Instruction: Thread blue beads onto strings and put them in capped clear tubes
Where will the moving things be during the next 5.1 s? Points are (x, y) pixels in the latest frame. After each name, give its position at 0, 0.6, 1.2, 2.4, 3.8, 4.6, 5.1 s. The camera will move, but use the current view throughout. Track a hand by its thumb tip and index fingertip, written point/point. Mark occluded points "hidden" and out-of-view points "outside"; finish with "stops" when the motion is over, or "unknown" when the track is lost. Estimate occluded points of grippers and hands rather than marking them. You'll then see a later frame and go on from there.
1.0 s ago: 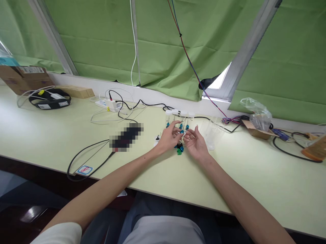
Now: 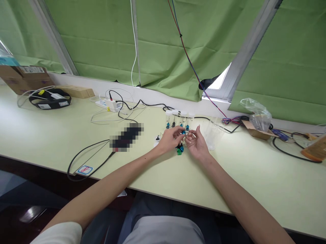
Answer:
left hand: (186, 135)/(186, 131) (186, 136)/(186, 130) (187, 136)/(186, 130) (186, 135)/(182, 122) stops
right hand: (199, 123)/(192, 132) (199, 123)/(193, 130) (198, 123)/(192, 131) (193, 130)/(192, 128) (194, 124)/(188, 131) (193, 126)/(188, 136) (191, 129)/(192, 141)

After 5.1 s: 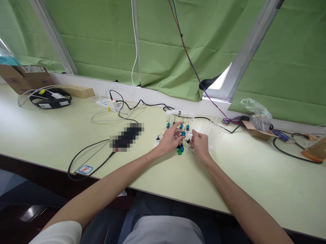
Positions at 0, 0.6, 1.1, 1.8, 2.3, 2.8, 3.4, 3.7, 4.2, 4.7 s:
right hand: (192, 129)/(192, 141) (193, 131)/(191, 143) (194, 127)/(188, 138) (190, 128)/(185, 136) (191, 128)/(186, 138) (191, 126)/(190, 141) stops

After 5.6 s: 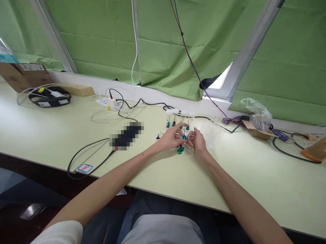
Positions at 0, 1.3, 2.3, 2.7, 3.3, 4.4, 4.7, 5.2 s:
blue bead: (184, 138) (183, 135) (184, 134) (184, 133) stops
left hand: (186, 142)/(189, 126) (182, 138)/(187, 125) (187, 137)/(185, 123) (187, 137)/(185, 121) (187, 135)/(185, 119) stops
right hand: (193, 126)/(191, 137) (189, 132)/(193, 137) (197, 121)/(193, 134) (197, 122)/(191, 132) (197, 124)/(189, 130) (195, 124)/(194, 137) stops

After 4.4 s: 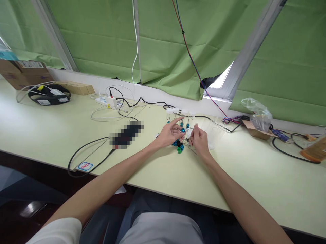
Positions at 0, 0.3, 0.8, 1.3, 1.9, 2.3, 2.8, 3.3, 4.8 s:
thin white string: (188, 131) (189, 131) (189, 131) (188, 131) (187, 133) (186, 133) (185, 132) (182, 133) (183, 133)
left hand: (187, 134)/(184, 117) (187, 135)/(185, 118) (187, 134)/(184, 118) (187, 133)/(183, 117) (186, 133)/(184, 128) (183, 133)/(185, 129) (180, 131)/(184, 129) (183, 133)/(183, 129) (184, 129)/(184, 130)
right hand: (195, 124)/(194, 137) (195, 124)/(195, 137) (195, 124)/(195, 138) (195, 123)/(194, 137) (194, 122)/(192, 133) (193, 123)/(192, 133) (192, 127)/(193, 134) (185, 134)/(185, 139) (181, 134)/(183, 135)

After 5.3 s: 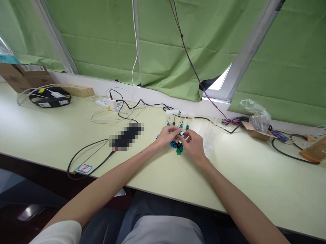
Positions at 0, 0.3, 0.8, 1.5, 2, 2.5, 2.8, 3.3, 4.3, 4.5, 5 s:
right hand: (180, 136)/(183, 138) (179, 135)/(182, 135) (183, 139)/(181, 141) (183, 143)/(178, 141) (185, 146)/(177, 140) (185, 146)/(178, 140) (184, 145)/(178, 139) (183, 143)/(180, 138) (179, 138)/(183, 130) stops

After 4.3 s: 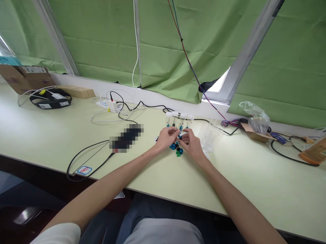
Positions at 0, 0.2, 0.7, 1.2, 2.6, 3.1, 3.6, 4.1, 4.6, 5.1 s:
right hand: (179, 140)/(182, 132) (178, 140)/(182, 132) (178, 140)/(182, 132) (178, 140)/(183, 131) (185, 131)/(186, 133) (185, 132)/(185, 132) (184, 133)/(186, 132) (185, 130)/(185, 133) (186, 130)/(185, 134) (183, 133)/(185, 133)

